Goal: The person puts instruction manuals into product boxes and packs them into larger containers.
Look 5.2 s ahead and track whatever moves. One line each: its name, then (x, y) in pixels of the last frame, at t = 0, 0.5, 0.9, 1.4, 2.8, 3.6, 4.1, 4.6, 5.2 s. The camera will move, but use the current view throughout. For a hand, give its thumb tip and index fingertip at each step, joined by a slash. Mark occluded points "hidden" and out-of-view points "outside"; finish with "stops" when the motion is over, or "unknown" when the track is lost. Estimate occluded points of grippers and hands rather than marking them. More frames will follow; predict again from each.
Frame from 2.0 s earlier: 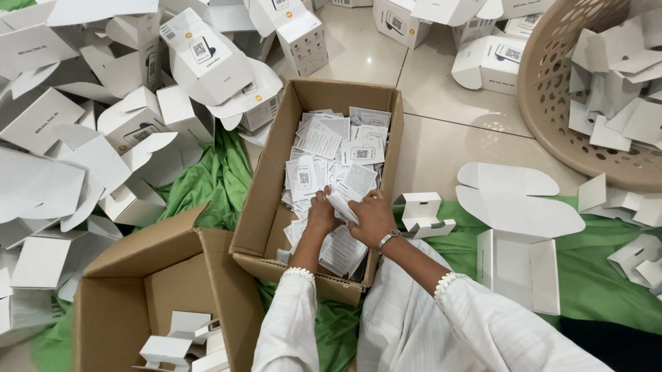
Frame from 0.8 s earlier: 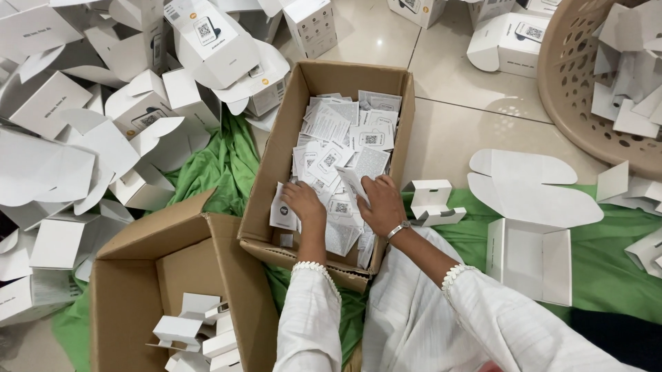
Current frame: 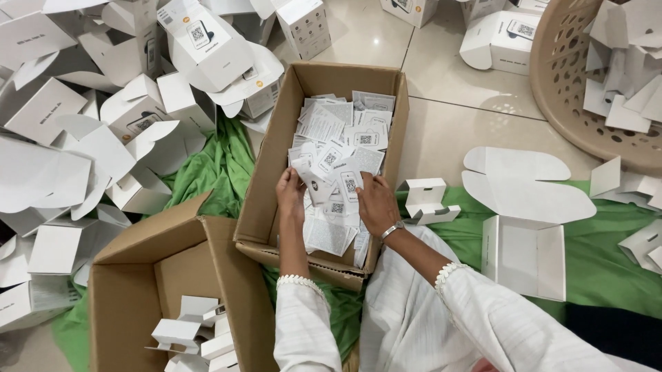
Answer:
white product box with hinged lid: (525, 232) (525, 232) (525, 232) (525, 232) (505, 240) (521, 250) (512, 241) stops
small folded white cardboard insert: (429, 200) (429, 200) (429, 200) (429, 200) (429, 200) (422, 194) (544, 266) (524, 265) (506, 257)
white instruction leaflets with QR code: (350, 185) (356, 175) (351, 174) (350, 178) (497, 260) (520, 278) hidden hidden hidden
white manual with round black logo: (312, 181) (344, 188) (351, 187) (355, 193) (492, 275) (517, 291) (522, 307) (522, 307) hidden
left hand: (294, 169)/(301, 165) (336, 178)/(329, 168) (344, 200)/(339, 186) (363, 237)/(373, 221) (484, 256)/(481, 248) (419, 222)/(424, 217) (508, 288)/(523, 280) (490, 290)/(503, 284) (479, 277)/(487, 275)
right hand: (358, 187)/(361, 177) (351, 191)/(361, 183) (357, 190)/(363, 181) (359, 191)/(364, 181) (500, 278)/(518, 262) (535, 299)/(543, 277) (545, 306)/(555, 285) (533, 305)/(524, 284) (517, 285)/(505, 278)

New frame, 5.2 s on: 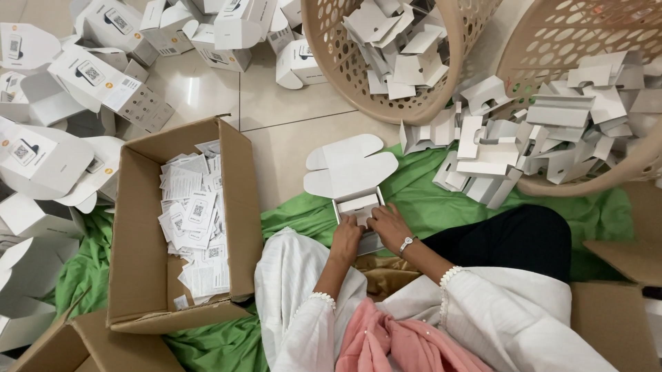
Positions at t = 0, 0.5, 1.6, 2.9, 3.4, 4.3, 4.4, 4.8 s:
white cardboard insert with round hole: (411, 69) (411, 69) (411, 69) (396, 58) (383, 136) (358, 227) stops
white notched cardboard insert: (483, 167) (483, 167) (461, 168) hidden (443, 209) stops
left hand: (356, 235)/(363, 231) (356, 231)/(359, 227) (408, 189)/(406, 186) (416, 68)/(401, 53) (354, 138)/(348, 128) (331, 202)/(333, 199) (330, 203)/(333, 198) (332, 201)/(338, 197)
right hand: (381, 228)/(371, 227) (379, 225)/(373, 226) (436, 191)/(432, 179) (403, 166)/(406, 153) (408, 158)/(422, 141) (371, 195)/(363, 190) (371, 197)/(363, 193) (376, 210)/(367, 197)

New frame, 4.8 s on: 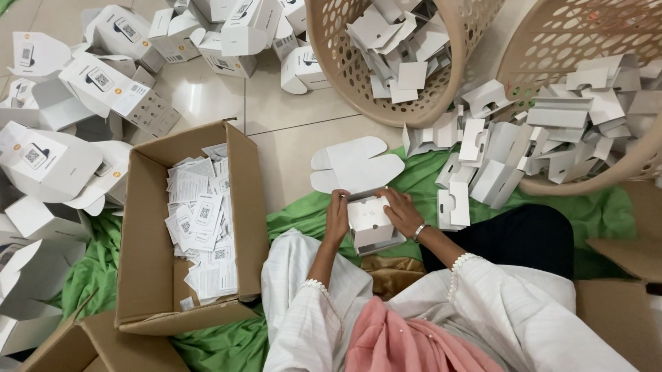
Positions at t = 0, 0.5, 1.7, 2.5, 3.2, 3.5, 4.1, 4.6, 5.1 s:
left hand: (341, 197)/(347, 194) (347, 191)/(353, 187) (356, 204)/(359, 198) (346, 198)/(346, 192) (340, 210)/(333, 201) (341, 210)/(336, 201) (346, 210)/(337, 202) stops
right hand: (385, 206)/(377, 193) (390, 206)/(380, 194) (371, 224)/(372, 200) (356, 239)/(356, 202) (357, 252)/(344, 210) (359, 240)/(343, 204) (359, 236)/(346, 204) (364, 240)/(360, 193) (367, 238)/(371, 196)

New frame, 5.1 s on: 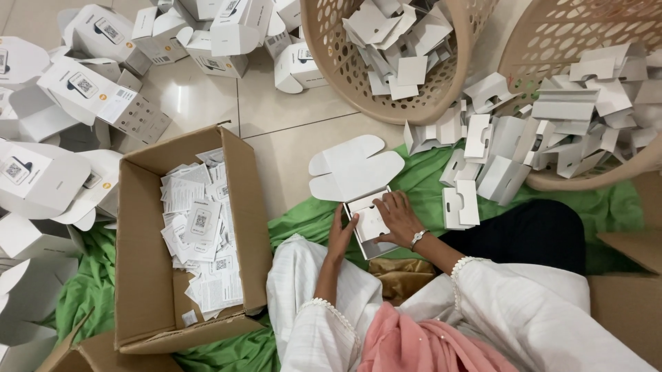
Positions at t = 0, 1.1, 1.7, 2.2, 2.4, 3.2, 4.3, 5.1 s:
white product box with hinged lid: (366, 200) (365, 195) (368, 192) (374, 200) (376, 204) (384, 218) (385, 234) (367, 243)
white cardboard insert with round hole: (371, 221) (372, 216) (372, 213) (379, 218) (379, 218) (385, 229) hidden hidden
left hand: (357, 214)/(343, 202) (353, 211)/(343, 191) (342, 201)/(337, 193) (337, 197)/(334, 190) (347, 202)/(344, 194) (362, 228)/(350, 202) (379, 237)/(342, 209) (347, 227)/(330, 220)
right hand: (376, 242)/(378, 199) (383, 229)/(377, 207) (382, 227)/(377, 196) (411, 195)/(426, 177) (416, 177)/(431, 153) (406, 217)/(409, 206) (394, 227)/(402, 209) (377, 224)/(377, 214)

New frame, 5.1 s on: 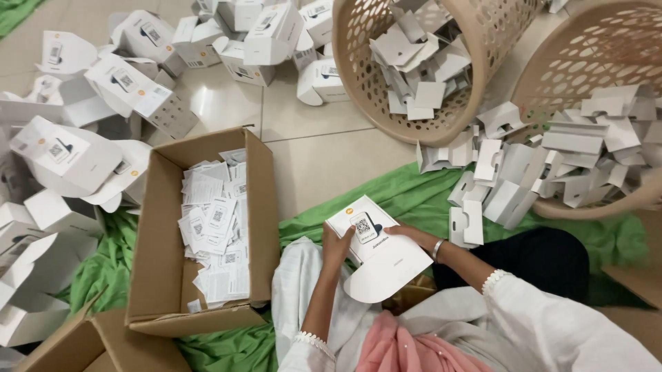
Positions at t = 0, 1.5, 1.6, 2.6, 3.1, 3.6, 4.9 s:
white product box with hinged lid: (124, 174) (124, 174) (124, 174) (79, 120) (263, 67) (395, 172) (405, 172)
white product box with hinged lid: hidden hidden hidden hidden (278, 153) (417, 121) (331, 153)
left hand: (354, 229)/(338, 221) (174, 214)/(160, 209) (156, 199)/(148, 196) (63, 149)/(54, 146) (248, 118)/(238, 100) (347, 178)/(350, 168) (431, 217)/(420, 187)
right hand: (384, 227)/(384, 219) (253, 216)/(244, 207) (251, 211)/(246, 202) (238, 212)/(236, 205) (353, 176)/(346, 171) (473, 171)/(438, 169) (374, 150)/(352, 149)

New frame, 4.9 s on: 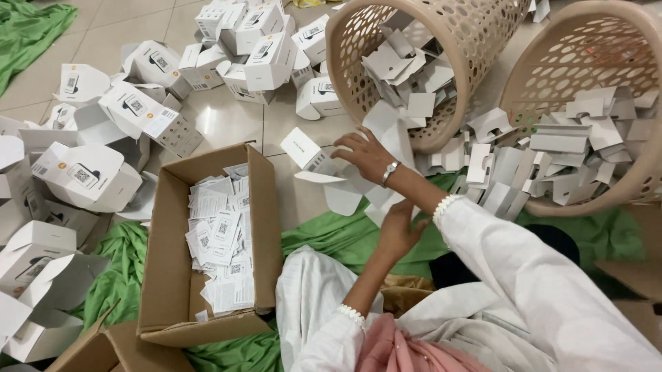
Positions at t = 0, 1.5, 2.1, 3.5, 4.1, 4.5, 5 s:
white product box with hinged lid: (391, 181) (358, 229) (360, 217) (366, 213) stops
white product box with hinged lid: (319, 165) (292, 142) stops
white manual with round black logo: hidden hidden hidden (208, 223) (243, 198) stops
left hand: (420, 225)/(408, 195) (402, 272)/(403, 263) (303, 223)/(306, 214) (214, 235)/(204, 225) (244, 236)/(215, 226) (244, 242)/(218, 242) (243, 232)/(241, 232)
right hand: (360, 161)/(338, 161) (393, 243)/(388, 231) (346, 227)/(340, 213) (255, 246)/(249, 246) (258, 244)/(252, 246) (259, 243)/(247, 235) (246, 254)/(236, 207)

